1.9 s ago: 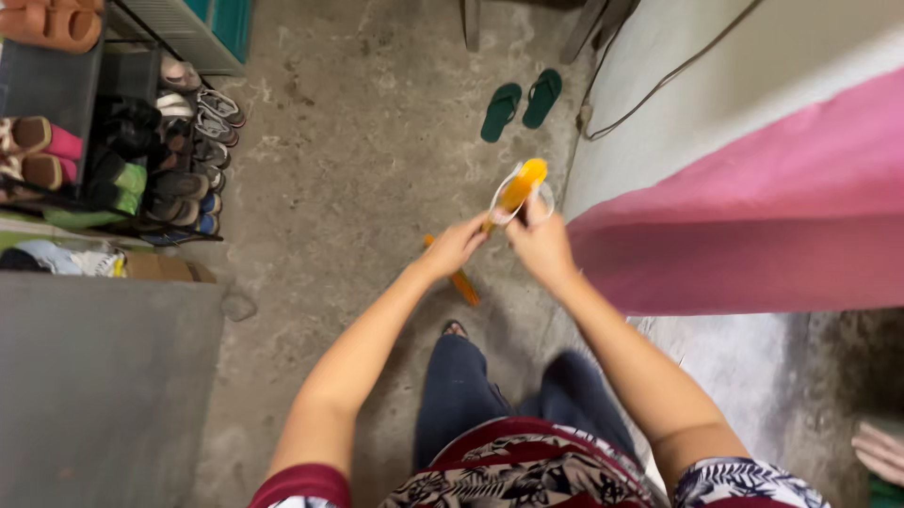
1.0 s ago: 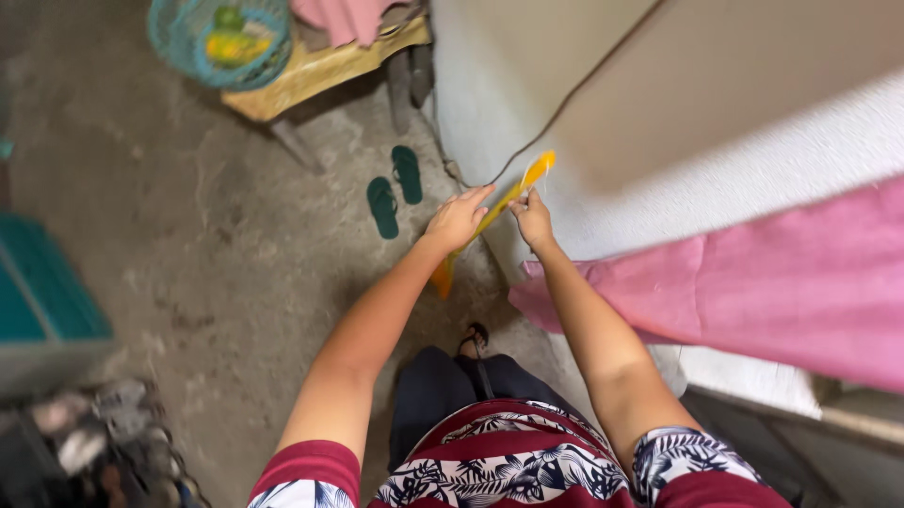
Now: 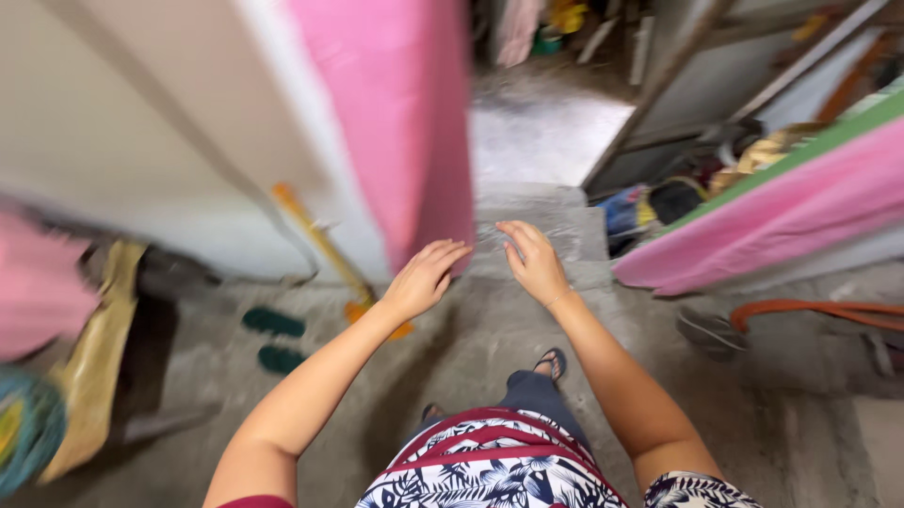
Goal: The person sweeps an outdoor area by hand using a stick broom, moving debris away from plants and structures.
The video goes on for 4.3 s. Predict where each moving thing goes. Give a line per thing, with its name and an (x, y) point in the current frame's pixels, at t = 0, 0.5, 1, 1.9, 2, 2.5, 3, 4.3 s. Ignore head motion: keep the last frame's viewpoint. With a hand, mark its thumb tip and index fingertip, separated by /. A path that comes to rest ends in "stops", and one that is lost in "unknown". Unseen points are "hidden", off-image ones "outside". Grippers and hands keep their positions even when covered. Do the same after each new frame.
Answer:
left hand: (445, 276)/(466, 248) (541, 197)/(553, 170) (512, 118)/(515, 96) (493, 57)/(489, 41) (486, 60)/(482, 43) (421, 83)/(413, 72) (406, 122)/(394, 118) (370, 219)/(364, 235)
right hand: (508, 243)/(500, 226) (627, 173)/(630, 143) (596, 94)/(593, 74) (553, 34)/(545, 26) (544, 32)/(535, 23) (443, 40)/(432, 34) (407, 92)/(397, 93) (380, 163)/(369, 170)

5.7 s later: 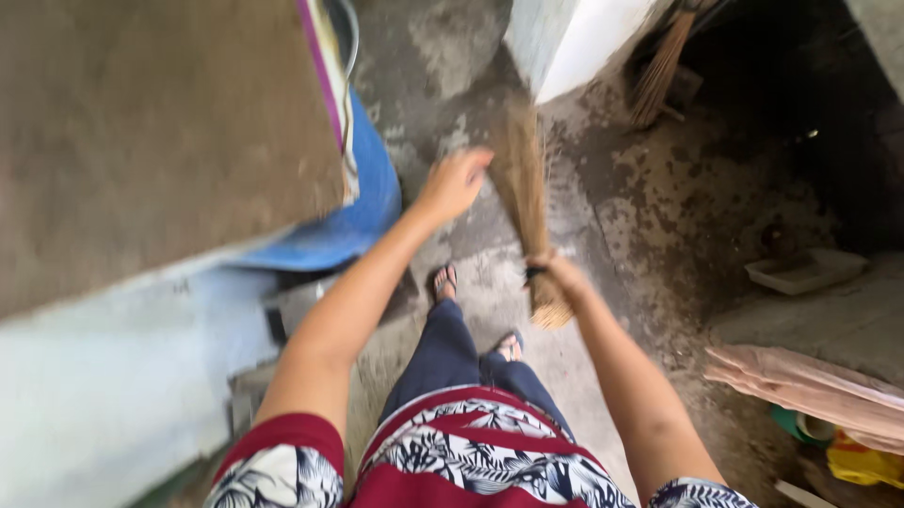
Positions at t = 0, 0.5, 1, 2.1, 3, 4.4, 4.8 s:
brown stick broom with black band: (531, 219) (444, 150) (619, 330) (657, 255) (706, 335) (618, 333) (628, 445)
left hand: (479, 172)/(489, 155) (480, 145)/(491, 138) (544, 168)/(557, 168) (649, 138)/(652, 144) (717, 188)/(713, 197) (717, 384)/(702, 397) (716, 377)/(699, 394)
right hand: (529, 258)/(528, 258) (453, 177)/(439, 183) (619, 316)/(606, 314) (669, 260)/(652, 246) (709, 348)/(697, 330) (613, 372)/(603, 347) (625, 438)/(615, 434)

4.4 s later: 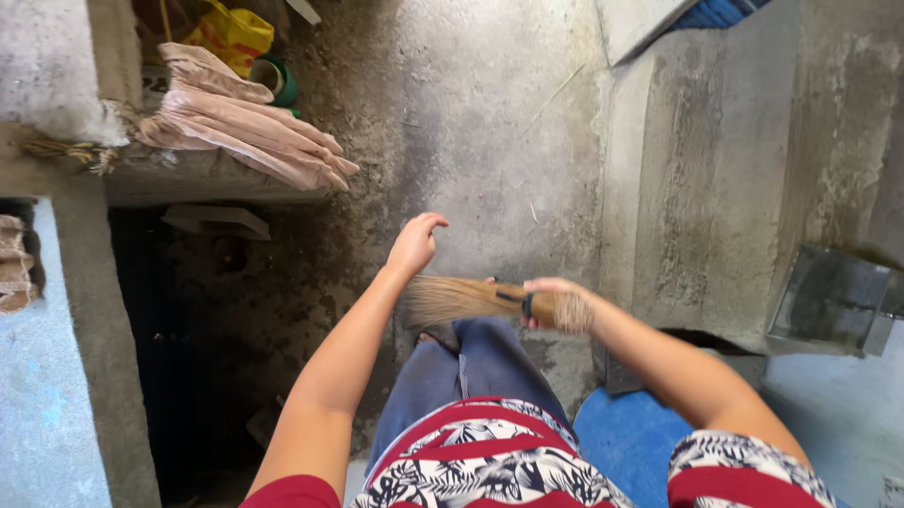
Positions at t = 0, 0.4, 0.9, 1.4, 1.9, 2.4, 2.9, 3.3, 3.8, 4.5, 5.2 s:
brown stick broom with black band: (489, 299) (524, 186) (412, 181) (372, 137) (350, 74) (318, 67) (368, 53) (405, 128) (445, 181) (500, 434) (499, 241)
left hand: (428, 235)/(445, 224) (421, 237)/(444, 225) (377, 205)/(393, 195) (328, 164)/(348, 156) (292, 121)/(306, 103) (265, 110)/(273, 85) (279, 104)/(293, 83) (348, 111)/(366, 98) (420, 163)/(443, 161) (450, 307)/(474, 316) (437, 225)/(463, 223)
right hand: (527, 284)/(518, 301) (547, 221)/(538, 210) (438, 171)/(431, 184) (399, 144)/(393, 157) (362, 105)/(358, 108) (330, 88)/(312, 104) (381, 62)/(369, 76) (433, 153)/(419, 163) (441, 237)/(474, 216) (498, 415)/(485, 402) (480, 278)/(464, 270)

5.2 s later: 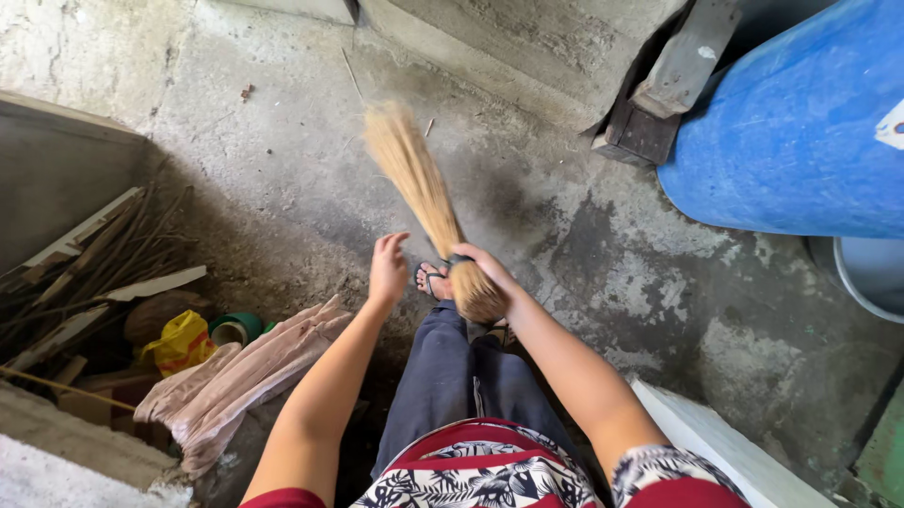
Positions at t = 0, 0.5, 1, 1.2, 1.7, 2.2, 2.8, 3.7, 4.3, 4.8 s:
brown stick broom with black band: (432, 212) (532, 215) (438, 170) (513, 178) (415, 154) (427, 133) (375, 141) (334, 41) (285, 6) (351, 106)
left hand: (397, 260)/(406, 235) (403, 247)/(416, 226) (377, 218)/(388, 196) (380, 205)/(393, 183) (359, 200)/(371, 178) (341, 210)/(348, 188) (310, 216)/(313, 194) (359, 135)/(349, 114) (361, 140)/(349, 124) (381, 178)/(364, 165)
right hand: (457, 247)/(446, 257) (510, 230)/(505, 240) (445, 205)/(434, 221) (497, 179)/(485, 188) (427, 193)/(427, 197) (407, 146)/(405, 163) (357, 147)/(347, 169) (335, 60)/(349, 90) (282, 13)/(293, 43) (382, 88)/(401, 105)

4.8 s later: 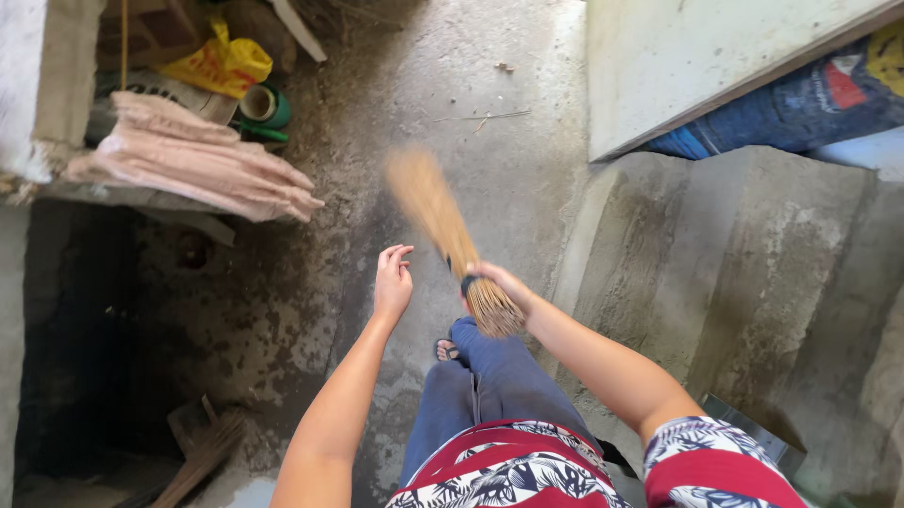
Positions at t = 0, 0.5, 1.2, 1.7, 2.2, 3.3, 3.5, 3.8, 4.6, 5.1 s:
brown stick broom with black band: (452, 240) (484, 250) (555, 166) (579, 29) (462, 148) (438, 40) outside (381, 37) outside outside
left hand: (402, 270)/(411, 251) (427, 261)/(438, 241) (474, 153)/(483, 133) (481, 137)/(491, 113) (439, 126)/(448, 100) (355, 102)/(363, 79) (363, 101)/(371, 78) (359, 73)/(368, 51) outside outside
right hand: (471, 269)/(464, 285) (506, 240)/(504, 246) (586, 154)/(582, 183) (599, 53)/(592, 62) (486, 138)/(488, 158) (471, 35)/(468, 52) (491, 3)/(487, 30) (419, 42)/(415, 67) outside outside

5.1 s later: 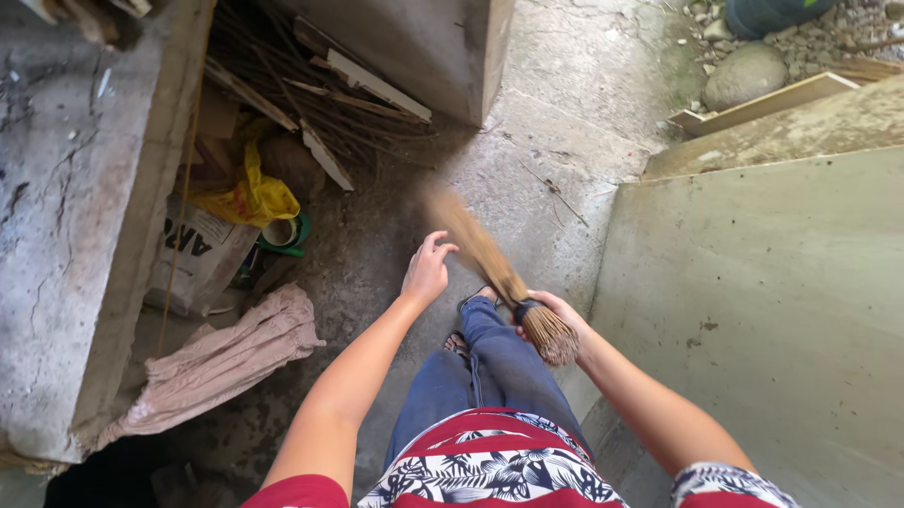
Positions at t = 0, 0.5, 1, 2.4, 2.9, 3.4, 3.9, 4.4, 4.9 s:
brown stick broom with black band: (497, 274) (561, 182) (573, 230) (549, 321) (518, 247) (556, 263) (575, 276) (605, 174) (633, 143)
left hand: (439, 264)/(454, 252) (471, 247)/(488, 235) (510, 228)/(529, 214) (506, 259)/(529, 263) (484, 195)/(498, 196) (528, 227)/(544, 223) (537, 217)/(559, 213) (544, 170)/(556, 152) (547, 167)/(570, 150)
right hand: (532, 290)/(512, 306) (577, 213)/(563, 223) (603, 226)/(586, 238) (539, 344)/(506, 341) (521, 231)/(500, 222) (546, 277)/(516, 260) (570, 253)/(553, 250) (600, 170)/(572, 164) (621, 142)/(597, 148)

